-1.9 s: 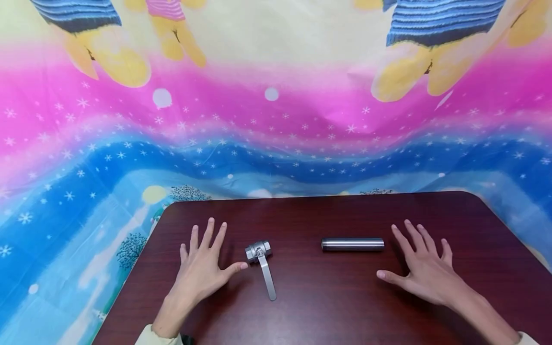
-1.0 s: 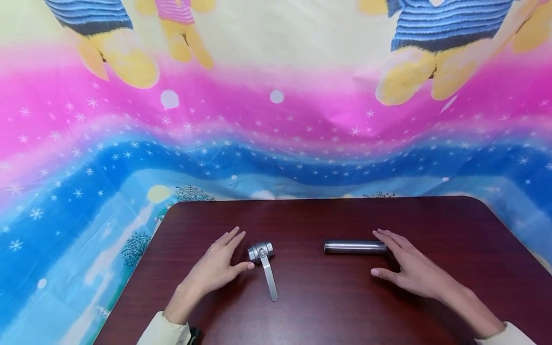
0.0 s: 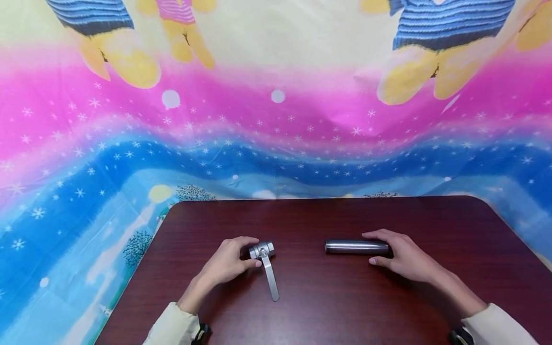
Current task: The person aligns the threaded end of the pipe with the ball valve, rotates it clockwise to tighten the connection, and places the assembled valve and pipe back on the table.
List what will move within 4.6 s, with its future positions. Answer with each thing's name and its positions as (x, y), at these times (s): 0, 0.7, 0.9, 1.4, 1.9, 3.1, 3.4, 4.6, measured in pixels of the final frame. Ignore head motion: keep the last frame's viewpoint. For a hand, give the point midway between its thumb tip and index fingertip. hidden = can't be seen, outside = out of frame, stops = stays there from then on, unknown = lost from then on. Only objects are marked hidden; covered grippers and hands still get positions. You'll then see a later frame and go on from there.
steel ball valve with lever handle: (263, 255) (263, 253) (263, 253) (262, 253) (260, 248) (269, 240) (274, 239) (277, 242)
threaded steel pipe: (356, 247) (355, 247) (355, 248) (354, 248) (358, 238) (343, 241) (339, 240) (331, 239)
left hand: (262, 253) (265, 251) (265, 251) (262, 249) (260, 244) (271, 236) (277, 235) (282, 238)
right hand: (369, 247) (365, 246) (364, 248) (363, 246) (368, 238) (352, 241) (348, 240) (339, 237)

